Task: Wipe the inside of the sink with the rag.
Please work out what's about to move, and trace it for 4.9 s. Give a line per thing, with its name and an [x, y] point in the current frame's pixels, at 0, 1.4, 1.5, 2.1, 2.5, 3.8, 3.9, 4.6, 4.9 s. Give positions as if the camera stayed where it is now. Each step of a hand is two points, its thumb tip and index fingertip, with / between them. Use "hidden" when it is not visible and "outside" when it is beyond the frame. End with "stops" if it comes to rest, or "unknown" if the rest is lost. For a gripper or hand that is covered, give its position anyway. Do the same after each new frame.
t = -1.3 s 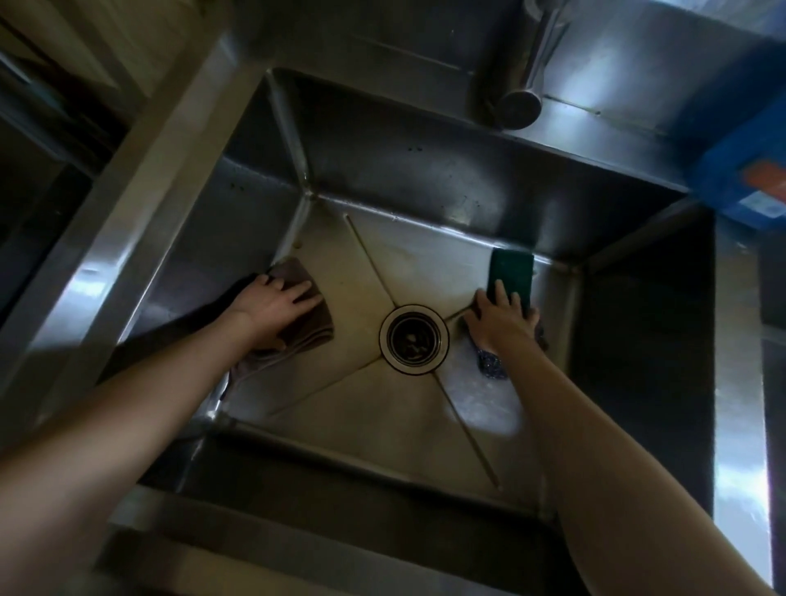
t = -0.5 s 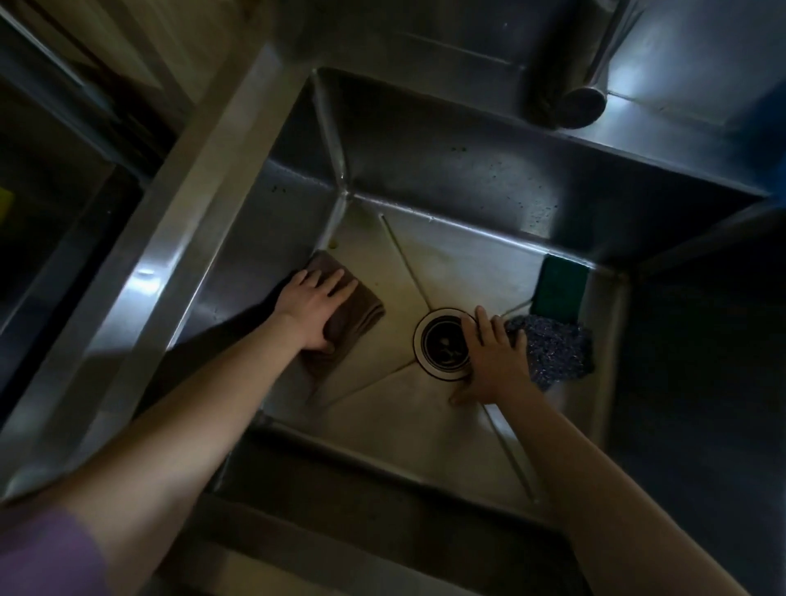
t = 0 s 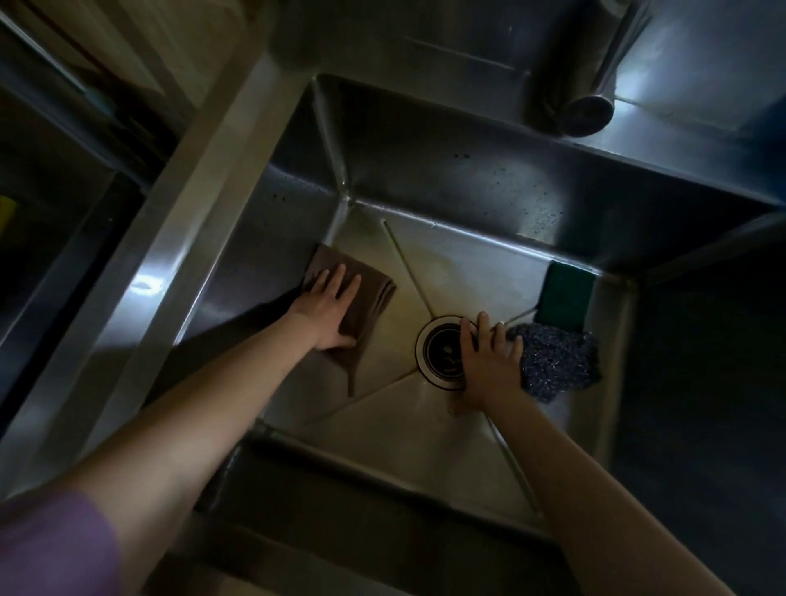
brown cloth rag: [351, 302] [388, 248] [396, 254] [415, 263] [412, 260] [445, 313] [447, 317] [449, 335] [457, 336]
left hand: [354, 341]/[356, 272] [370, 293]/[403, 218] [376, 296]/[414, 226] [394, 298]/[390, 238] [395, 295]/[389, 237] [419, 333]/[437, 283] [418, 337]/[438, 288] [420, 356]/[442, 297] [426, 380]/[441, 310]
right hand: [447, 406]/[468, 316] [455, 372]/[493, 296] [457, 371]/[494, 297] [511, 353]/[514, 339] [457, 298]/[439, 257] [496, 345]/[476, 312] [492, 347]/[476, 318] [479, 358]/[475, 311] [487, 362]/[484, 316]

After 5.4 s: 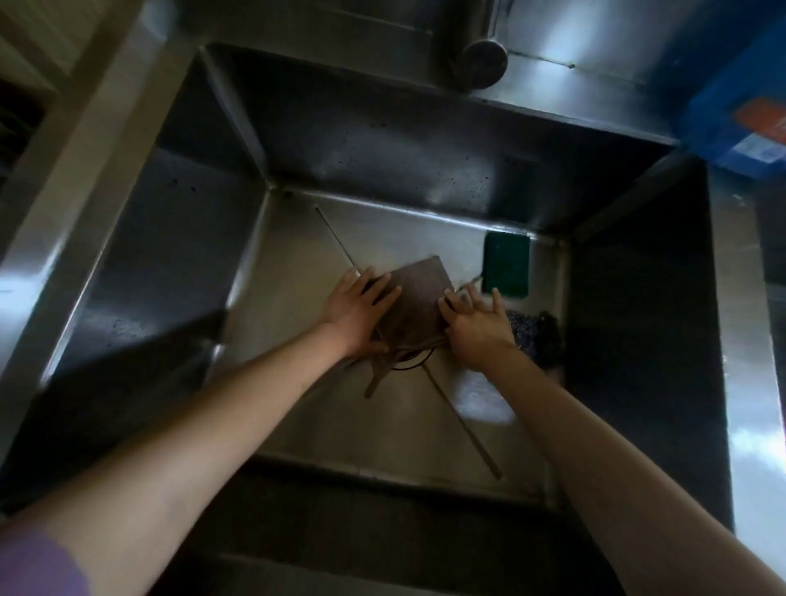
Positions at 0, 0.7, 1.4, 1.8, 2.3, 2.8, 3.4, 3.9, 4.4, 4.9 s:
brown cloth rag: [411, 308] [415, 269] [389, 258] [376, 250] [382, 250] [383, 246] [354, 263] [289, 234] [275, 204] [229, 192]
left hand: [391, 342]/[401, 279] [399, 282]/[403, 243] [368, 276]/[379, 232] [338, 268]/[349, 229] [296, 275]/[304, 243] [265, 362]/[266, 303] [200, 371]/[185, 377] [182, 369]/[220, 299] [298, 379]/[278, 316] [175, 441]/[182, 347]
right hand: [447, 325]/[438, 291] [442, 283]/[447, 256] [408, 281]/[416, 240] [387, 278]/[384, 230] [355, 272]/[357, 232] [360, 242]/[358, 238] [353, 235]/[349, 242] [302, 211]/[294, 209] [282, 178]/[276, 178] [229, 166]/[224, 166]

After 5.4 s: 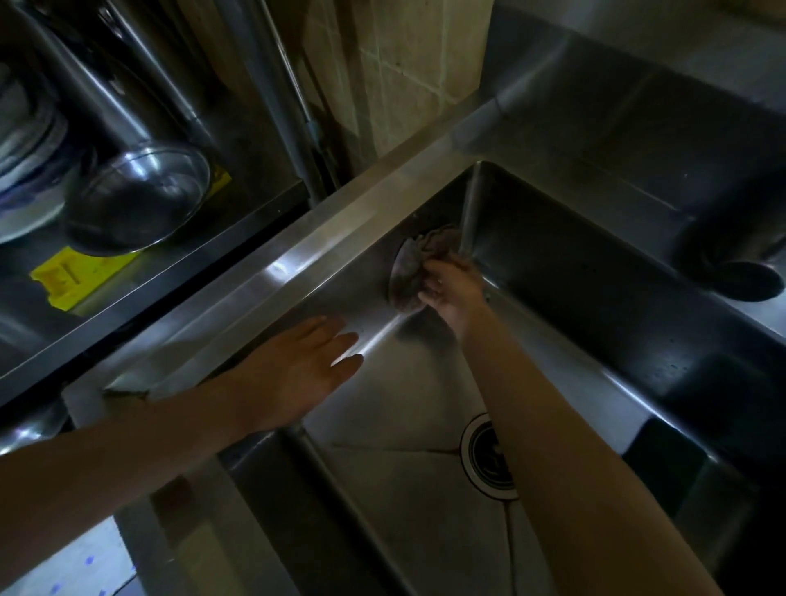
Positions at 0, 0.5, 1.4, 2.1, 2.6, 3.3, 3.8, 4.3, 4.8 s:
brown cloth rag: [419, 267] [413, 274] [424, 329] [422, 348] [413, 335] [407, 313] [414, 264] [409, 269] [406, 261]
left hand: [289, 414]/[338, 359] [364, 335]/[382, 323] [399, 317]/[395, 317] [379, 344]/[414, 312] [374, 328]/[391, 292] [375, 326]/[383, 277] [362, 294]/[367, 275] [346, 299]/[379, 265] [326, 313]/[357, 279]
right hand: [420, 266]/[433, 248] [419, 261]/[423, 243] [441, 336]/[438, 312] [448, 320]/[443, 312] [437, 330]/[439, 306] [446, 286]/[455, 289] [439, 238]/[439, 226] [435, 259]/[434, 224] [380, 267]/[439, 215]

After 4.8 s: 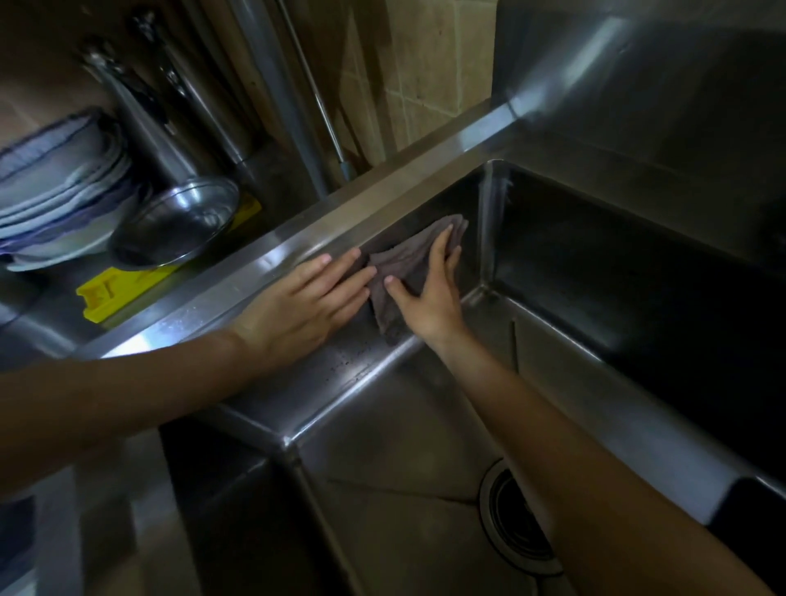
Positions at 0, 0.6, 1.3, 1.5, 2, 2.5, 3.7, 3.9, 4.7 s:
brown cloth rag: [414, 270] [438, 257] [437, 255] [435, 286] [423, 269] [405, 280] [347, 320] [341, 321] [320, 342]
left hand: [322, 319]/[358, 285] [307, 311]/[330, 286] [321, 321]/[356, 287] [331, 318]/[352, 289] [304, 327]/[336, 299] [299, 381]/[330, 298] [210, 411]/[216, 351] [209, 415]/[214, 358] [194, 422]/[195, 337]
right hand: [385, 276]/[450, 221] [407, 260]/[473, 208] [410, 258]/[476, 207] [408, 282]/[469, 245] [384, 295]/[438, 225] [363, 320]/[402, 243] [338, 335]/[333, 285] [324, 322]/[344, 298] [320, 333]/[328, 321]

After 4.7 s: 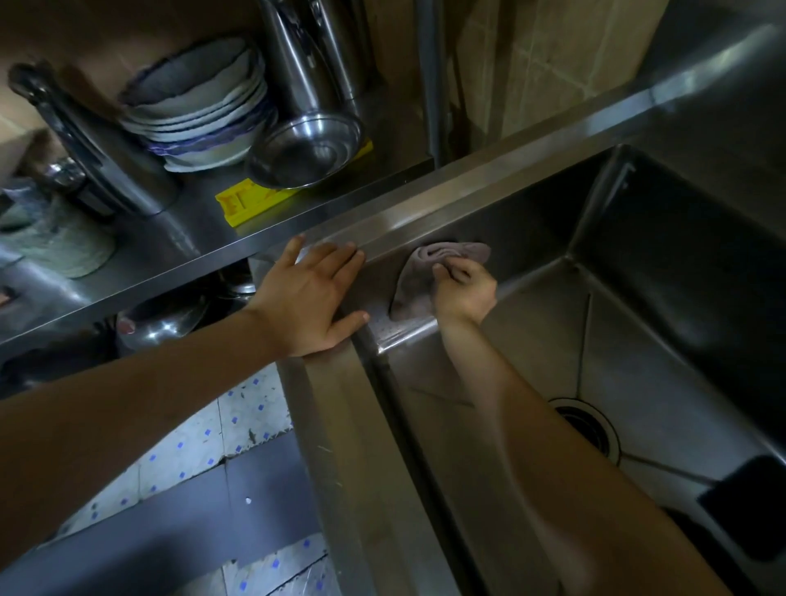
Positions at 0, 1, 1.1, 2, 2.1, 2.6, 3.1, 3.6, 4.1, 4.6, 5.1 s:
brown cloth rag: [434, 276] [427, 282] [424, 283] [401, 306] [400, 311] [401, 313] [418, 313] [401, 330] [381, 349] stops
left hand: [366, 311]/[354, 252] [352, 309]/[346, 250] [348, 313]/[345, 254] [350, 318]/[346, 252] [349, 318]/[345, 252] [350, 317]/[347, 250] [349, 316]/[346, 251] [350, 314]/[347, 250] [357, 311]/[363, 250] [360, 294]/[386, 246] [360, 295]/[388, 245]
right hand: [436, 269]/[443, 261] [409, 266]/[447, 268] [411, 273]/[433, 277] [379, 293]/[406, 295] [378, 295]/[403, 295] [378, 302]/[403, 308] [406, 319]/[427, 317] [389, 342]/[390, 327] [377, 331]/[362, 346] [367, 346]/[358, 326] [371, 328]/[355, 342]

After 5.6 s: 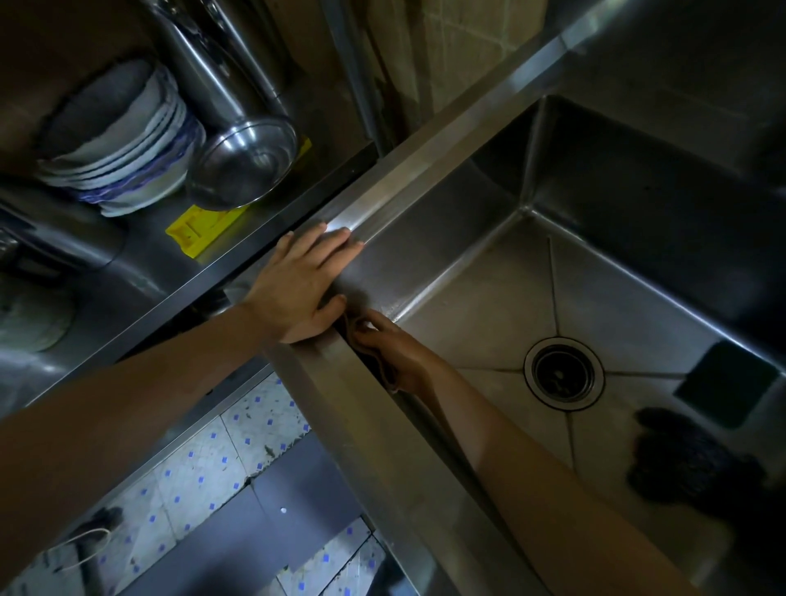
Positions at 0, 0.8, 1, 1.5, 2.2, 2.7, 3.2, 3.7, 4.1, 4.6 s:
brown cloth rag: [368, 347] [374, 356] [376, 356] [374, 359] [369, 350] [380, 362] [376, 358] stops
left hand: [344, 299]/[355, 243] [347, 302]/[356, 239] [348, 305]/[354, 244] [345, 305]/[353, 243] [374, 279]/[396, 219] [429, 255]/[459, 196] [438, 235]/[473, 179] [440, 236]/[473, 176] [434, 234]/[460, 173] [433, 232]/[459, 171]
right hand: [359, 340]/[347, 317] [349, 346]/[336, 325] [353, 349]/[338, 325] [353, 357]/[338, 333] [344, 346]/[343, 338] [373, 361]/[362, 347] [362, 353]/[371, 318] [353, 349]/[357, 339] [356, 326]/[358, 327] [357, 338]/[353, 336]

